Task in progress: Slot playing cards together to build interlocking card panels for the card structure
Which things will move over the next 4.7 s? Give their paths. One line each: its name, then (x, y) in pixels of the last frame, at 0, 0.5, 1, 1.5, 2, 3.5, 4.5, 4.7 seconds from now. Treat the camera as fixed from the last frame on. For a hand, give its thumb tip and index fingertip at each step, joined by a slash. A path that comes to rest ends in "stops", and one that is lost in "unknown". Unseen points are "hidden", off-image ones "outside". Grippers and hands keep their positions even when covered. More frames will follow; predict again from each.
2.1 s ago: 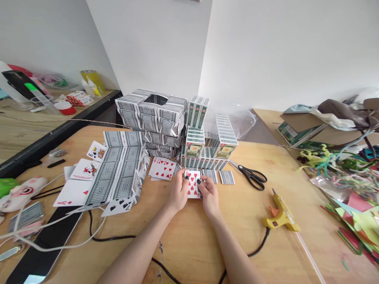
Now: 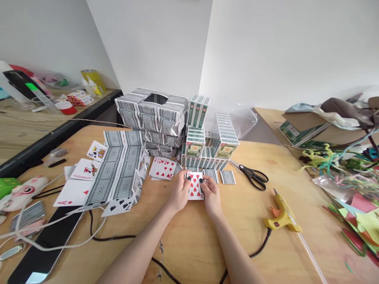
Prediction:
nine of hearts playing card piece: (195, 185) (195, 186) (196, 186) (196, 189) (197, 192) (192, 192) (190, 190) (190, 188)
left hand: (188, 180)/(190, 175) (188, 181)/(190, 176) (190, 180)/(195, 177) (189, 183)/(195, 182) (189, 183)/(196, 182) (191, 178)/(188, 187) (188, 180)/(189, 185) (186, 178)/(185, 186)
right hand: (201, 181)/(202, 180) (202, 181)/(202, 180) (202, 181)/(203, 178) (203, 183)/(203, 181) (203, 184)/(203, 183) (198, 183)/(198, 187) (198, 191)/(192, 186) (197, 192)/(191, 186)

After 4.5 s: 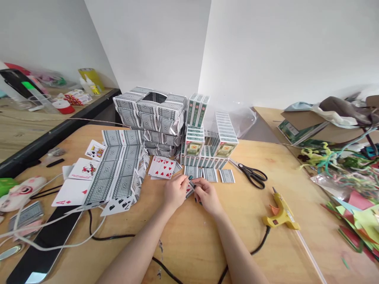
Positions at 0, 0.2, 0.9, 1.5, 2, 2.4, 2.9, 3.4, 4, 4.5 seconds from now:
nine of hearts playing card piece: (189, 189) (189, 187) (196, 184) (199, 181) (198, 181) (196, 181) (194, 184) (194, 186) stops
left hand: (187, 179)/(188, 184) (185, 177)/(184, 185) (192, 183)/(196, 180) (191, 184)/(196, 177) (193, 182)/(196, 179) (189, 179)/(192, 177) (189, 180)/(193, 178) (189, 180)/(193, 178) (191, 179)/(192, 175) (188, 177)/(190, 177)
right hand: (197, 190)/(192, 185) (196, 191)/(191, 185) (202, 181)/(201, 180) (207, 181)/(202, 178) (200, 184)/(200, 177) (202, 186)/(198, 177) (200, 184)/(196, 182) (201, 186)/(196, 183) (199, 180)/(197, 179) (198, 182)/(197, 178)

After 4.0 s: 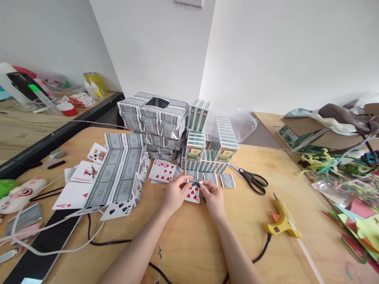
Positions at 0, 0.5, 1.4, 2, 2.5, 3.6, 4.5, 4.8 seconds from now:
left hand: (191, 184)/(193, 179) (189, 182)/(190, 181) (188, 179)/(186, 187) (190, 182)/(195, 178) (190, 183)/(192, 178) (193, 187)/(193, 177) (190, 183)/(196, 176) (191, 183)/(190, 172)

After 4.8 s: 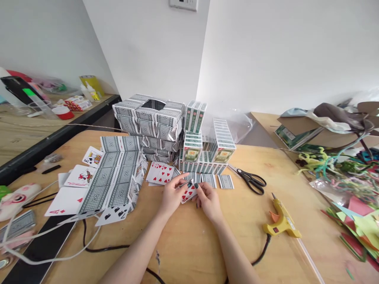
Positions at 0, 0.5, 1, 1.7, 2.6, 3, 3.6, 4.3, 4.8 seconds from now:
nine of hearts playing card piece: (189, 191) (190, 186) (190, 187) (194, 181) (195, 186) (195, 189) (193, 191) (190, 192) (190, 191)
left hand: (188, 185)/(188, 174) (190, 183)/(188, 175) (190, 184)/(190, 181) (190, 184)/(191, 185) (189, 186)/(191, 181) (190, 185)/(191, 186) (187, 186)/(187, 189) stops
right hand: (198, 186)/(196, 191) (197, 187)/(199, 189) (197, 188)/(198, 190) (200, 186)/(201, 188) (202, 184)/(200, 179) (201, 185)/(201, 186) (200, 187)/(199, 185) stops

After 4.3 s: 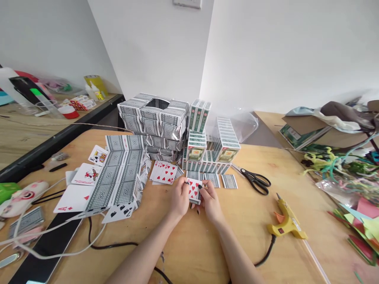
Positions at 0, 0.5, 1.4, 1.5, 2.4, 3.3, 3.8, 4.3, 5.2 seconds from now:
nine of hearts playing card piece: (194, 191) (193, 190) (195, 191) (195, 191) (193, 194) (195, 197) (195, 200) (194, 193) (193, 195)
right hand: (200, 187)/(201, 187) (199, 188)/(201, 186) (200, 188)/(201, 185) (201, 187)/(200, 184) (199, 190)/(200, 190) (200, 187)/(191, 191) stops

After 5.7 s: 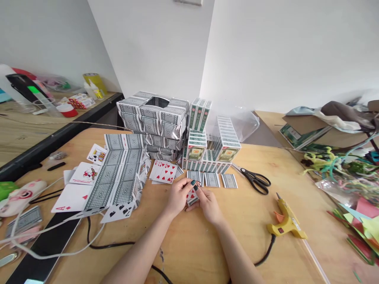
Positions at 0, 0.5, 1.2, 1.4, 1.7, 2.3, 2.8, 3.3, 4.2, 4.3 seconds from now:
nine of hearts playing card piece: (192, 195) (194, 195) (194, 197) (193, 198) (193, 197) (198, 189) (196, 190) (196, 189) (197, 185) (198, 186)
left hand: (194, 182)/(198, 184) (194, 185)/(196, 188) (195, 187)/(194, 194) (194, 186)/(192, 192) (193, 185)/(192, 191) (193, 185)/(196, 184) (192, 186)/(192, 188) (191, 185)/(189, 188) (192, 186)/(194, 187) (192, 185)/(194, 185)
right hand: (196, 188)/(187, 192) (196, 187)/(188, 197) (198, 192)/(203, 202) (197, 194)/(196, 203) (197, 198)/(187, 198) (203, 184)/(203, 186) (201, 186)/(200, 187) (199, 189)/(197, 189) (204, 187)/(202, 187) (204, 186)/(201, 186)

